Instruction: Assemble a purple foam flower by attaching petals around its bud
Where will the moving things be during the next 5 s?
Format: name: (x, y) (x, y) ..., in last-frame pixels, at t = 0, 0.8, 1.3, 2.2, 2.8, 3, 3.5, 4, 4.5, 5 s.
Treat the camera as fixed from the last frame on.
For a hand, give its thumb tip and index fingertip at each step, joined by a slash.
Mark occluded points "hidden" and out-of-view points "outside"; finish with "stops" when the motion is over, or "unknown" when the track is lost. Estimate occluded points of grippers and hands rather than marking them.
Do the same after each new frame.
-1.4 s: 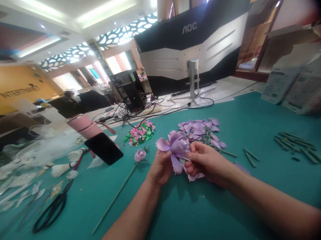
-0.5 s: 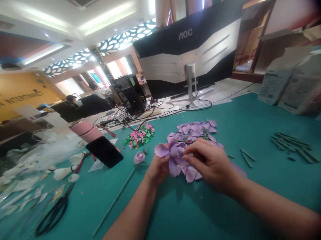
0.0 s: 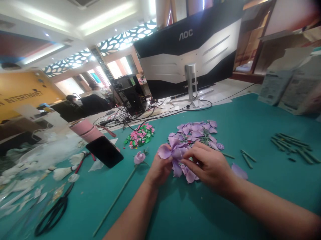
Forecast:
purple foam flower: (176, 153) (175, 158) (175, 161) (180, 168) (170, 162) (170, 162) (165, 155) (165, 154) (170, 151) (169, 151)
left hand: (174, 158)/(170, 149) (171, 161)/(174, 150) (171, 163)/(174, 148) (174, 168)/(173, 159) (164, 162)/(167, 149) (164, 162)/(167, 147) (159, 159)/(162, 146) (160, 158)/(162, 144) (164, 157)/(161, 147) (165, 156)/(160, 149)
right hand: (185, 159)/(186, 162) (190, 148)/(188, 148) (189, 148)/(188, 151) (188, 148)/(185, 148) (184, 165)/(184, 161) (183, 162)/(184, 161) (178, 170)/(177, 184) (177, 170)/(177, 183) (173, 171)/(172, 185) (172, 181)/(177, 198)

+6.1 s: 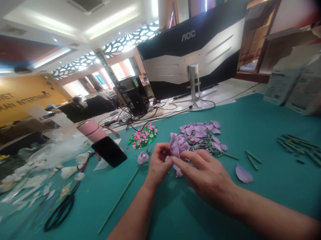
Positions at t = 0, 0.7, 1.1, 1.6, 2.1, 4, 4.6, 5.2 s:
purple foam flower: (178, 148) (161, 150) (170, 163) (178, 176) (185, 155) hidden (184, 151) (185, 149)
green stem with lilac bud: (132, 177) (132, 177) (132, 177) (132, 177) (132, 177) (148, 183) (149, 183) (151, 183)
left hand: (177, 157)/(169, 150) (155, 156)/(157, 147) (159, 170)/(160, 159) (137, 167)/(142, 157) (140, 154)/(142, 154) (171, 169)/(167, 174) stops
right hand: (187, 168)/(174, 159) (192, 146)/(186, 145) (186, 142)/(172, 149) (186, 154)/(173, 161) (191, 139)/(181, 142) unknown

